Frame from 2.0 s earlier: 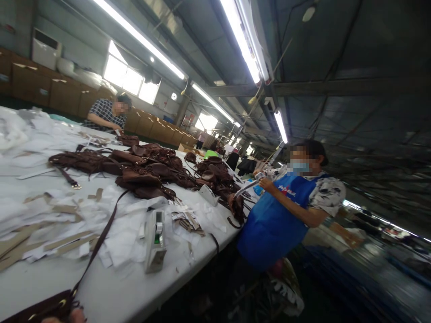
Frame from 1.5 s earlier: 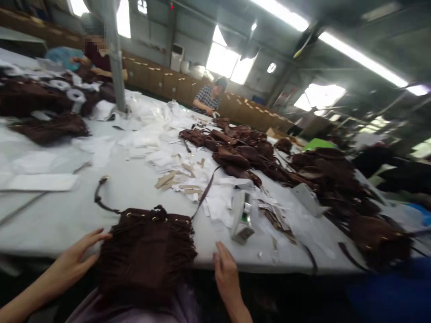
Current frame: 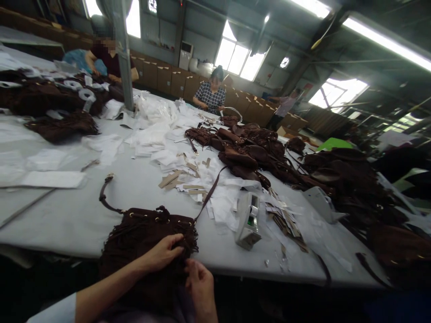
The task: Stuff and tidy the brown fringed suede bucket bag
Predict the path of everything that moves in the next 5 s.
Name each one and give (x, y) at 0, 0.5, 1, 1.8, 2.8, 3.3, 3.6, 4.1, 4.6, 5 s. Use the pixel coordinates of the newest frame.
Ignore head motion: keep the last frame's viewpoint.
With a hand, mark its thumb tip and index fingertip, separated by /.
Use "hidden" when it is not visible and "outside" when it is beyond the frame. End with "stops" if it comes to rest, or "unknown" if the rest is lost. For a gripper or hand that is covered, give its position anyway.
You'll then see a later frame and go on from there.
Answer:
brown fringed suede bucket bag: (148, 255) (149, 255) (149, 255) (150, 255) (162, 234) (146, 208) (146, 208) (150, 254) stops
left hand: (184, 247)/(187, 248) (184, 239)/(184, 242) (187, 235)/(192, 255) (184, 244)/(188, 223) (190, 247)/(191, 250) unknown
right hand: (193, 261)/(186, 267) (193, 260)/(185, 263) (193, 267)/(187, 268) (208, 271)/(207, 285) unknown

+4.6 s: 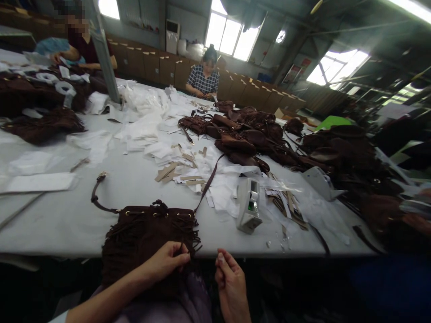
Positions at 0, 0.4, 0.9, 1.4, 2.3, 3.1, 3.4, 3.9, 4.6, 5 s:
brown fringed suede bucket bag: (150, 249) (150, 250) (150, 250) (157, 244) (164, 246) (164, 244) (165, 243) (163, 242) (163, 246) (160, 242)
left hand: (194, 255)/(187, 260) (195, 256)/(190, 261) (194, 253)/(189, 261) (179, 255)/(184, 243) (83, 213)/(83, 220) (108, 214)/(107, 223) (72, 207)/(73, 217) (116, 216)/(112, 225) (116, 220)/(119, 223) (122, 214)/(130, 213)
right hand: (217, 255)/(215, 252) (194, 260)/(189, 257) (194, 258)/(191, 259) unknown

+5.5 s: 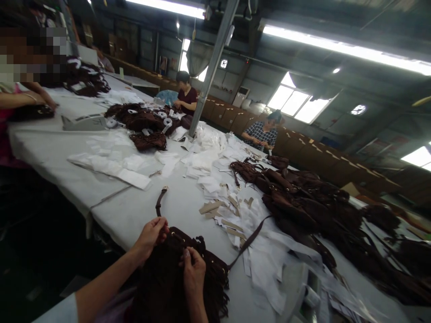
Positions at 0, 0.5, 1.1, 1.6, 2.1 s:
left hand: (169, 220)/(169, 227) (182, 243)/(178, 249) (151, 258)/(146, 250) (140, 236)/(137, 231) (176, 247)/(172, 251)
right hand: (187, 248)/(183, 249) (187, 248)/(182, 252) (172, 257)/(169, 247) (181, 251)/(179, 249) (187, 253)/(185, 250)

